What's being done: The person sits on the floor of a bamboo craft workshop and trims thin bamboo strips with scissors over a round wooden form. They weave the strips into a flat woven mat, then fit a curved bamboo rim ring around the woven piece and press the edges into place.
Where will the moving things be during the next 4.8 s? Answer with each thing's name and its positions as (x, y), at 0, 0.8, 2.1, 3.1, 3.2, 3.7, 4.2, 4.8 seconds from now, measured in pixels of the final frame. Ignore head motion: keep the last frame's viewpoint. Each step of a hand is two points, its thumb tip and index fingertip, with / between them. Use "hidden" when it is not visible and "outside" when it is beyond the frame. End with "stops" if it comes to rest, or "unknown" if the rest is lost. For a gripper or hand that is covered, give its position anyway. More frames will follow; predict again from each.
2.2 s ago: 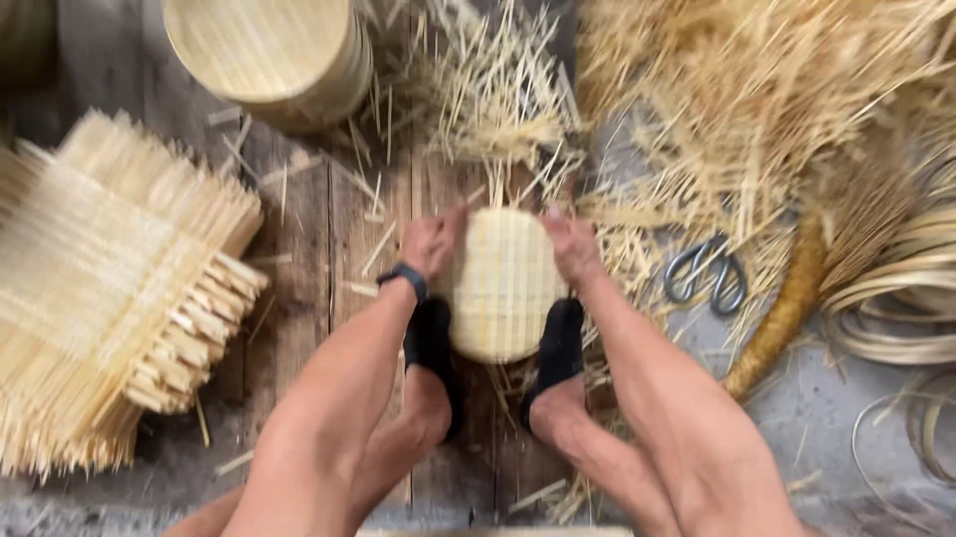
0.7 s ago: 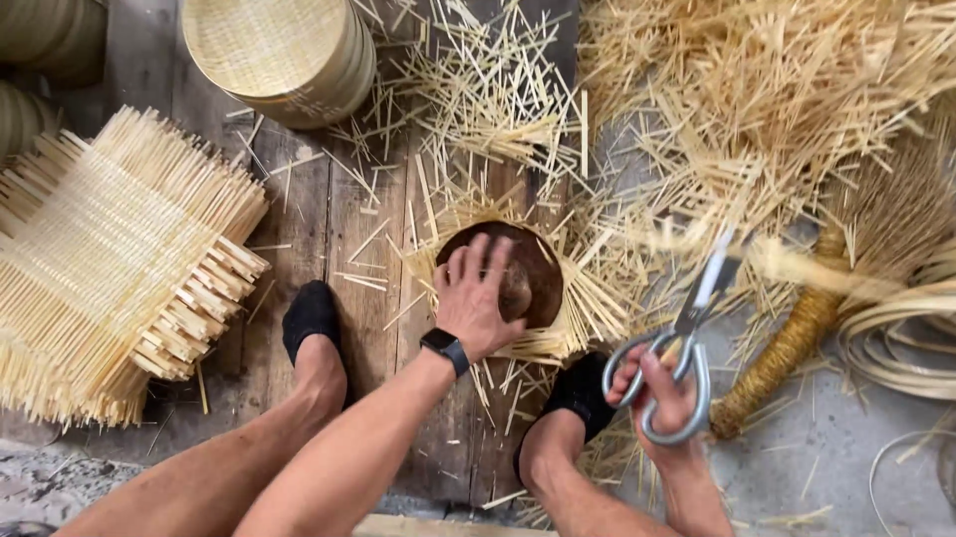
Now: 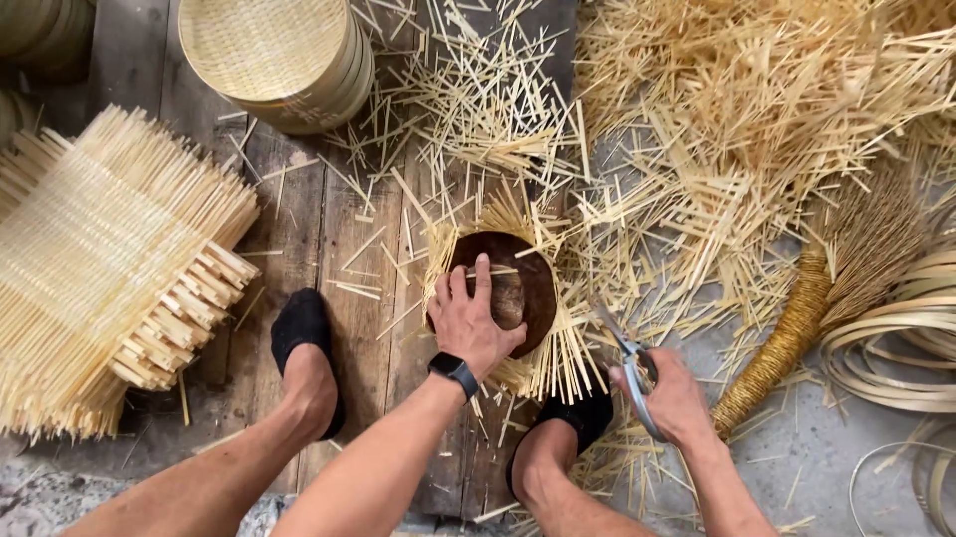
grey metal scissors: (630, 355) (612, 298) (599, 289) (595, 274) (585, 275) (592, 284) (602, 283) (579, 278)
round dark wooden form: (496, 292) (511, 307) (496, 300) (500, 292) (502, 297) (495, 300) (496, 294) (501, 304)
round woven bamboo tray: (500, 295) (511, 312) (492, 297) (497, 287) (501, 292) (495, 300) (496, 294) (501, 304)
left hand: (523, 330)/(479, 252) (495, 347)/(539, 275) (515, 348)/(487, 257) (520, 325)/(476, 249) (518, 336)/(486, 250) (485, 346)/(514, 257) (528, 339)/(513, 264) (519, 340)/(529, 278)
right hand: (616, 363)/(643, 373) (616, 315)/(644, 313) (611, 309)/(629, 302) (596, 301)/(621, 298) (592, 296)/(622, 289) (611, 300)/(625, 290) (618, 298)/(633, 290) (608, 300)/(623, 276)

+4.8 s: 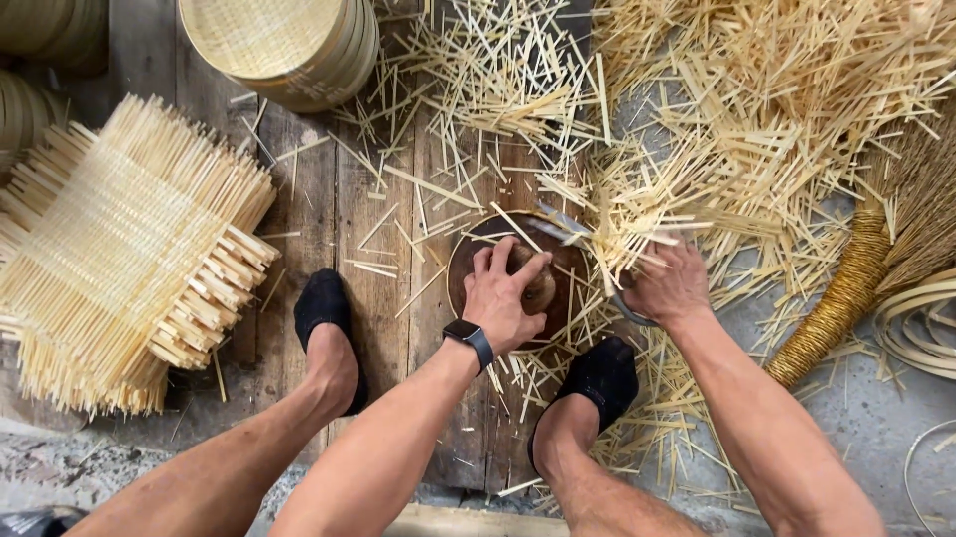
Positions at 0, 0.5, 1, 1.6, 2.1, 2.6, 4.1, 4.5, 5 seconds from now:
grey metal scissors: (600, 251) (641, 255) (682, 259) (668, 265) stops
round dark wooden form: (517, 279) (514, 283) (515, 287) (519, 294) (518, 287) (524, 256) (651, 318) (643, 326) (636, 326)
round woven bamboo tray: (517, 279) (514, 283) (514, 287) (519, 294) (518, 287) (525, 257) (511, 207) outside (275, 3)
left hand: (536, 316)/(546, 251) (502, 326)/(549, 284) (510, 220)/(493, 213) (520, 224)/(513, 229) (466, 266)/(455, 264) (478, 312)/(485, 314) (468, 289)/(486, 271) (272, 94)/(289, 67) (274, 98)/(284, 68)
right hand: (634, 272)/(650, 247) (648, 277)/(648, 271) (673, 297)/(715, 274) (584, 281)/(592, 285) (581, 303)/(583, 308) (570, 315)/(566, 310) (684, 344)/(677, 297) (671, 351)/(668, 307) (666, 348)/(674, 307)

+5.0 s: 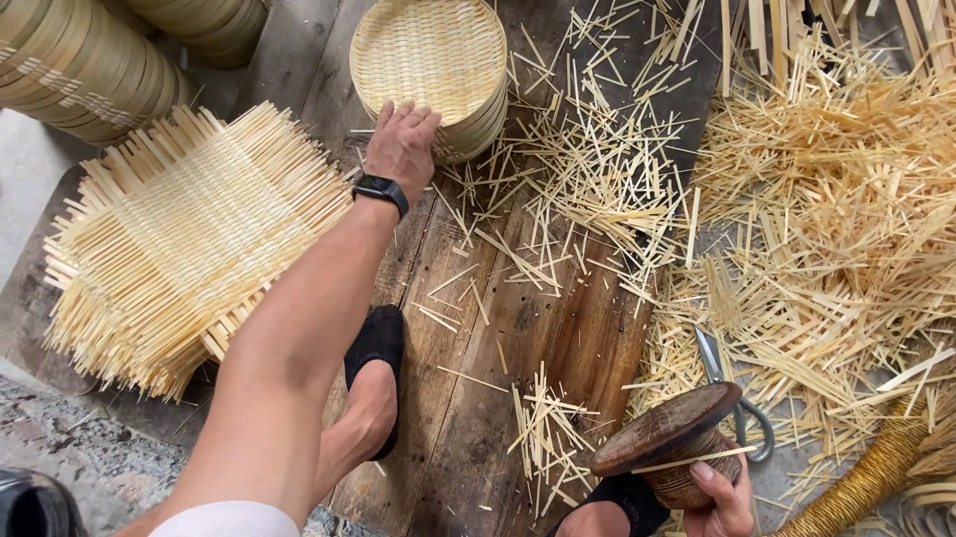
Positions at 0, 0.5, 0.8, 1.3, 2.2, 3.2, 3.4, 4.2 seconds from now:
round dark wooden form: (671, 436) (591, 341) (594, 332) (591, 327) hidden hidden hidden hidden
round woven bamboo tray: (429, 57) (458, 52) stops
flat woven bamboo mat: (197, 236) (197, 236) (213, 216) (193, 202) (597, 356) (629, 343) (618, 337) (617, 325)
left hand: (418, 134)/(436, 115) (531, 314)/(528, 297) (295, 267)/(328, 256) (247, 218)/(262, 215) (539, 363)/(521, 315) (576, 429)/(615, 377) (572, 423)/(611, 372) (564, 414)/(607, 363)
right hand: (705, 467)/(711, 428) (637, 369)/(630, 358) (672, 393)/(651, 389) (693, 398)/(679, 395) (676, 420)/(699, 406) (895, 473)/(933, 486) outside outside

